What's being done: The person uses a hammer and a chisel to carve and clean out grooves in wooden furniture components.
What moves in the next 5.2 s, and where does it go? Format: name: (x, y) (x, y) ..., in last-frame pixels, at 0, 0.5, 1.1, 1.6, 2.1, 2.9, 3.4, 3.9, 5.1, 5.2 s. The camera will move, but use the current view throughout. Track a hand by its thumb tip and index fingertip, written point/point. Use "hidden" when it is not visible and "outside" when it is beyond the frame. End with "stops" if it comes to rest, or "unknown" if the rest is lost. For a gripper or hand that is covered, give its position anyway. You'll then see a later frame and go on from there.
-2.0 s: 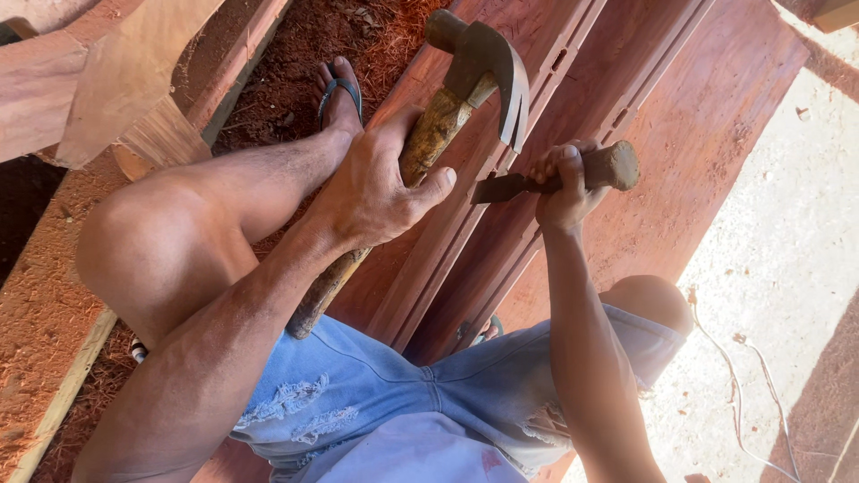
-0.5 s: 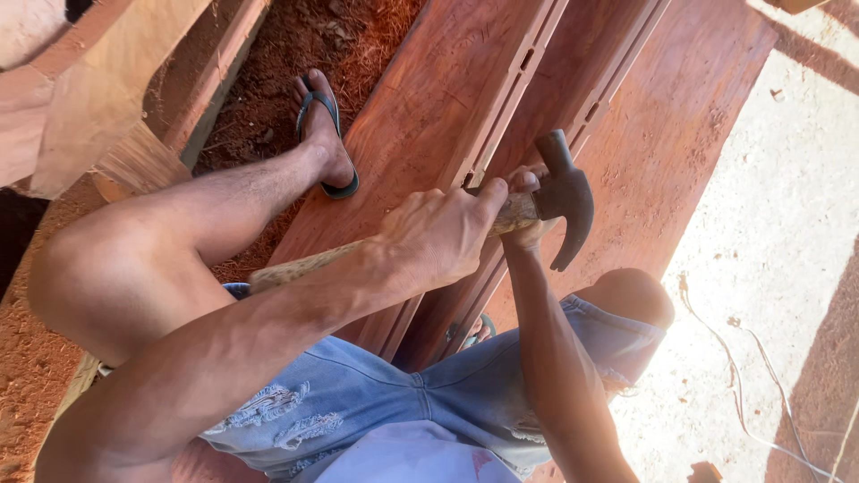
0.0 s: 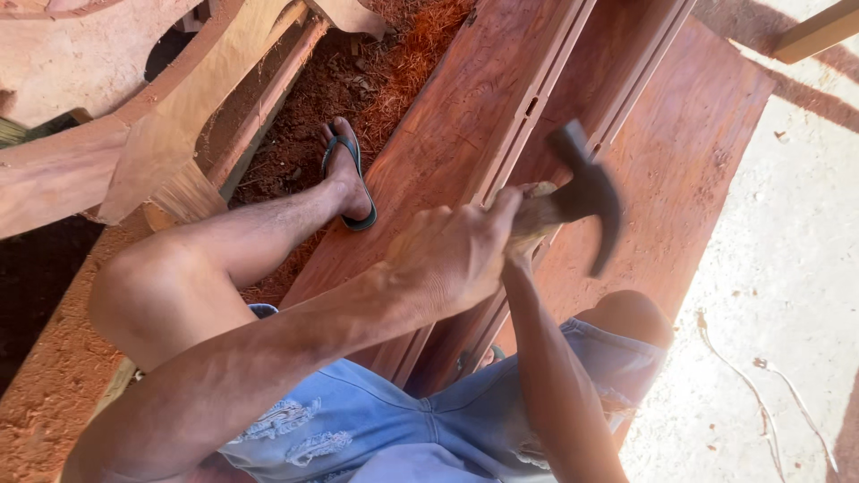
claw hammer with wooden handle: (530, 215) (543, 204) (426, 228) (374, 230) (377, 234) (463, 216) (474, 198) (427, 185) (395, 273) (395, 274)
wide wood chisel with brown handle: (537, 196) (537, 197) (537, 198) (515, 180) (500, 184) (508, 208) (513, 209) (518, 210) (691, 261) (683, 261)
left hand: (488, 249)/(508, 215) (496, 234)/(510, 203) (435, 259)/(426, 237) (391, 250)/(393, 228) (391, 252)/(395, 232) (447, 250)/(450, 213) (460, 235)/(467, 207) (427, 220)/(422, 198) (414, 292)/(413, 278) (415, 294)/(414, 280)
right hand: (536, 208)/(542, 193) (542, 190)/(537, 169) (539, 165)/(557, 173) (466, 171)/(482, 187) (457, 180)/(466, 205) (473, 188)/(481, 202) (489, 221)/(484, 186) (465, 209)/(470, 180) (667, 244)/(681, 235) (659, 246)/(683, 237)

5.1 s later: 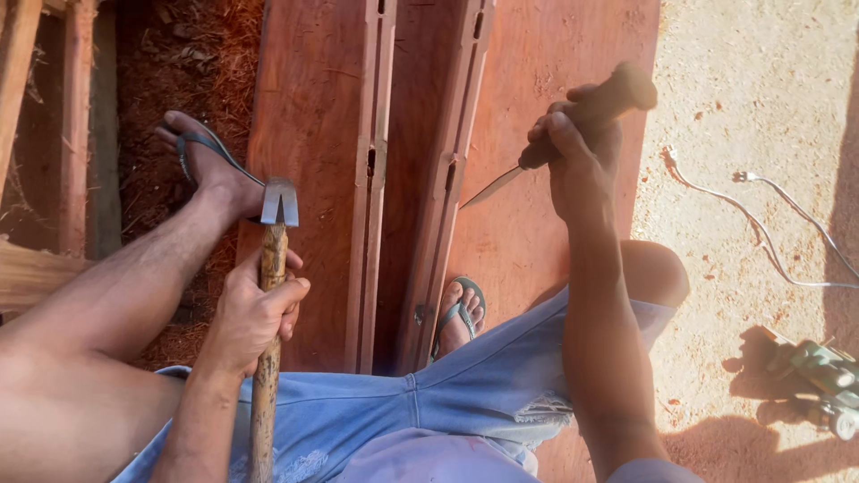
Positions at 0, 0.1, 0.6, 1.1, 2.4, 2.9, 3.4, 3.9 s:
claw hammer with wooden handle: (272, 275) (274, 276) (273, 265) (298, 262) (227, 285) (210, 284) (235, 277) (236, 298)
wide wood chisel with brown handle: (557, 138) (568, 133) (496, 222) (482, 222) stops
yellow and black screwdriver: hidden hidden (581, 239) (581, 239) (406, 228) (402, 245) (351, 252) (372, 277)
left hand: (306, 285)/(298, 271) (308, 287)/(300, 272) (305, 287)/(300, 275) (324, 279)/(320, 269) (256, 296)/(257, 272) (235, 300)/(241, 271) (252, 286)/(243, 259) (235, 308)/(239, 285)
right hand: (557, 115)/(573, 95) (561, 117)/(585, 93) (487, 185)/(505, 171) (550, 254)/(591, 255) (396, 274)/(397, 233) (405, 302)/(404, 258) (337, 327)/(325, 299) (369, 347)/(352, 332)

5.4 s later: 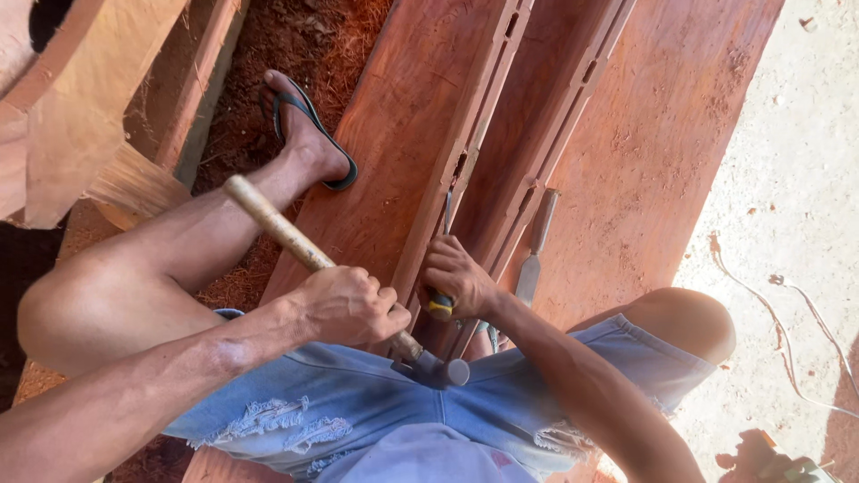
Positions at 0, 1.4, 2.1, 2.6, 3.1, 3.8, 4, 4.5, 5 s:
claw hammer with wooden handle: (336, 275) (322, 265) (313, 257) (345, 204) outside outside outside outside outside
yellow and black screwdriver: (444, 248) (430, 251) (437, 234) (570, 161) (544, 82) (510, 41) (497, 59) (520, 49) (505, 41)
left hand: (387, 312)/(389, 308) (367, 290)/(364, 292) (355, 260)/(349, 269) (366, 226)/(375, 202) (466, 24)/(432, 10) outside (437, 1)/outside outside outside
right hand: (417, 301)/(428, 292) (395, 306)/(404, 297) (406, 268)/(418, 267) (555, 155)/(580, 134) (550, 30)/(566, 36) (499, 26)/(511, 8) (487, 58)/(495, 54) (513, 11)/(527, 14) (500, 22)/(511, 13)

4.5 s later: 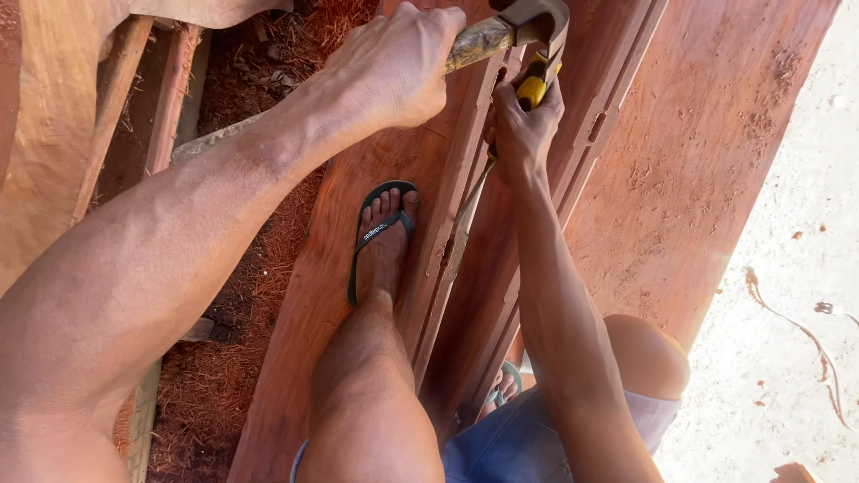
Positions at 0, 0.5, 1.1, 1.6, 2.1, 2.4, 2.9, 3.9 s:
claw hammer with wooden handle: (456, 54) (475, 16) (397, 48) (397, 77) (397, 100) (459, 32) outside (439, 74)
yellow and black screwdriver: (510, 131) (492, 118) (492, 122) (491, 110) (490, 146) (517, 154) (512, 117) (498, 121)
left hand: (417, 75)/(437, 60) (421, 65)/(438, 56) (432, 64)/(448, 39) (434, 17)/(437, 17) (431, 91)/(460, 37) (413, 74)/(426, 59) (455, 15)/(451, 23) (448, 76)/(466, 21)
right hand: (499, 88)/(517, 91) (484, 97)/(498, 86) (477, 101)/(492, 96) (478, 95)/(491, 67) (479, 106)/(489, 98) (494, 112)/(514, 106) (502, 91)/(514, 94) (493, 96)/(500, 73)

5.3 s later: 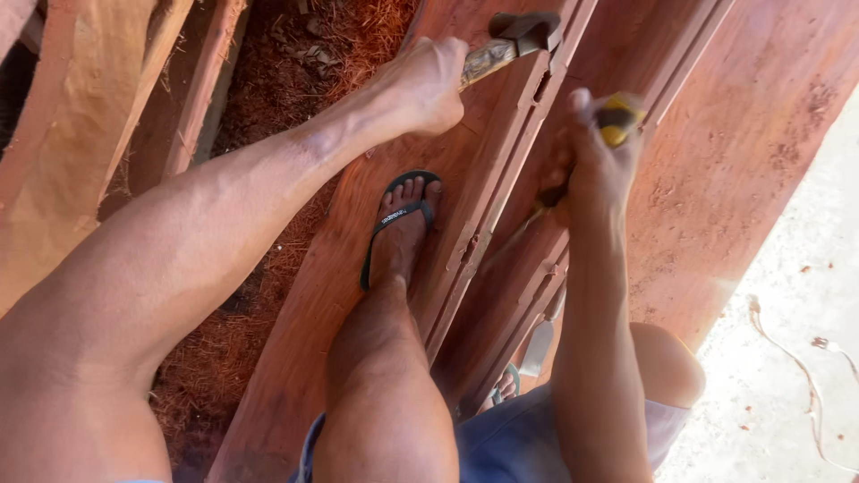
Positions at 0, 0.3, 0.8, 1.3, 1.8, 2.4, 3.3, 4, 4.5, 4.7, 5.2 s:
claw hammer with wooden handle: (476, 64) (479, 63) (530, 47) (548, 28) (451, 97) (394, 221) (423, 312) (391, 307) (399, 285) (387, 293) (300, 303)
yellow and black screwdriver: (570, 174) (526, 140) (557, 116) (588, 143) (598, 178) hidden outside outside (660, 412) (607, 440) outside
left hand: (436, 106)/(451, 89) (432, 102)/(452, 93) (473, 76)/(505, 41) (491, 88)/(511, 56) (469, 107)/(499, 60) (371, 259)/(359, 231) (388, 325)/(395, 308) (372, 336)/(369, 302) (367, 305)/(370, 290) (359, 315)/(361, 294) (326, 299)/(335, 279)
right hand: (571, 97)/(578, 130) (545, 67)/(557, 96) (521, 77)/(530, 96) (515, 95)/(529, 108) (504, 103)/(513, 117) (627, 237)/(654, 218) (558, 266)/(548, 253) (644, 218)/(657, 232) (513, 251)/(517, 236) (468, 236)/(474, 217) (578, 230)/(604, 227)

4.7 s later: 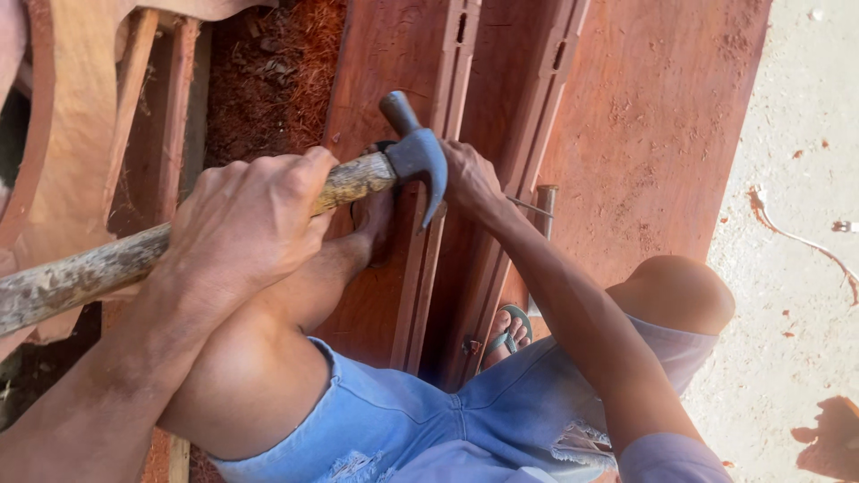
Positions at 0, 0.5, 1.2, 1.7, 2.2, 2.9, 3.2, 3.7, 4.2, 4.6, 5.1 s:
claw hammer with wooden handle: (329, 185) (259, 211) (286, 206) (290, 219) (229, 202) (354, 247) (419, 220) (380, 183) (343, 183) (341, 178) (380, 183)
wide wood chisel with brown handle: (542, 239) (542, 239) (542, 239) (542, 239) (606, 192) (453, 221) (491, 202) (521, 71) (396, 142) (394, 140) (421, 152)
yellow and black screwdriver: (483, 192) (267, 241) (473, 272) (464, 465) (464, 465) (464, 465) (464, 465) hidden hidden hidden hidden
left hand: (309, 207)/(305, 188) (280, 201)/(285, 185) (309, 251)/(255, 211) (282, 246)/(262, 219) (237, 222)/(225, 190) (356, 272)/(349, 250) (399, 261)/(385, 207) (367, 235)/(378, 206) (346, 229)/(338, 183) (343, 227)/(337, 182) (369, 227)/(366, 177)
right hand: (431, 175)/(433, 157) (535, 149)/(559, 140) (559, 247)/(561, 219) (547, 215)/(555, 206) (614, 158)/(629, 160) (464, 172)/(469, 185) (474, 155)/(480, 154) (512, 100)/(535, 78) (407, 92)/(424, 119) (392, 124)/(399, 125) (415, 149)/(415, 125)

